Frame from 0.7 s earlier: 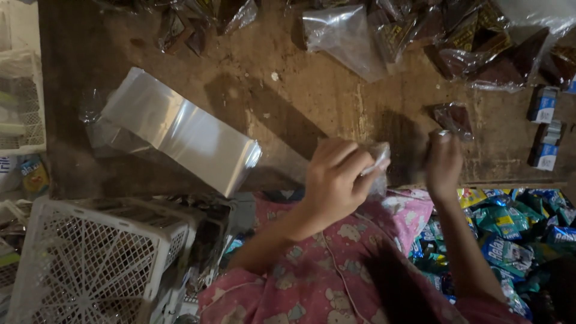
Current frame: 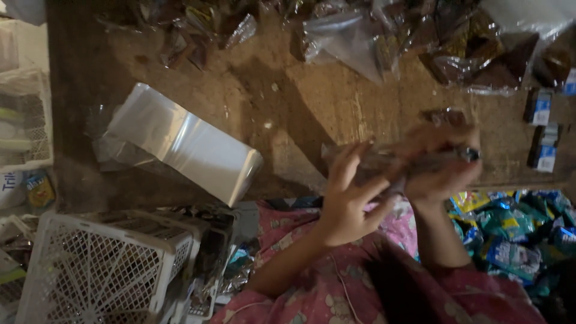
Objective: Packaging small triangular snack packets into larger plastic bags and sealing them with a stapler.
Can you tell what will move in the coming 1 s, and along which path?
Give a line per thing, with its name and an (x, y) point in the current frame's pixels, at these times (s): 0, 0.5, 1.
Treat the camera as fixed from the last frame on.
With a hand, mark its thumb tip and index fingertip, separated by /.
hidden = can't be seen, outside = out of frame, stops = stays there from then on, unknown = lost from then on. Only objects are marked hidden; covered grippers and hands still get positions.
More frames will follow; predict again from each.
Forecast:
clear plastic bag filled with snack packets: (373, 169) (286, 253) hidden
small metal stapler: (453, 157) (404, 115) (398, 107)
empty clear plastic bag: (344, 45) (344, 45) (335, 69)
left hand: (399, 193)/(396, 171) (281, 294)/(274, 250) (326, 109)/(309, 91)
right hand: (477, 153)/(435, 144) (393, 109)/(412, 103) (323, 140)/(323, 131)

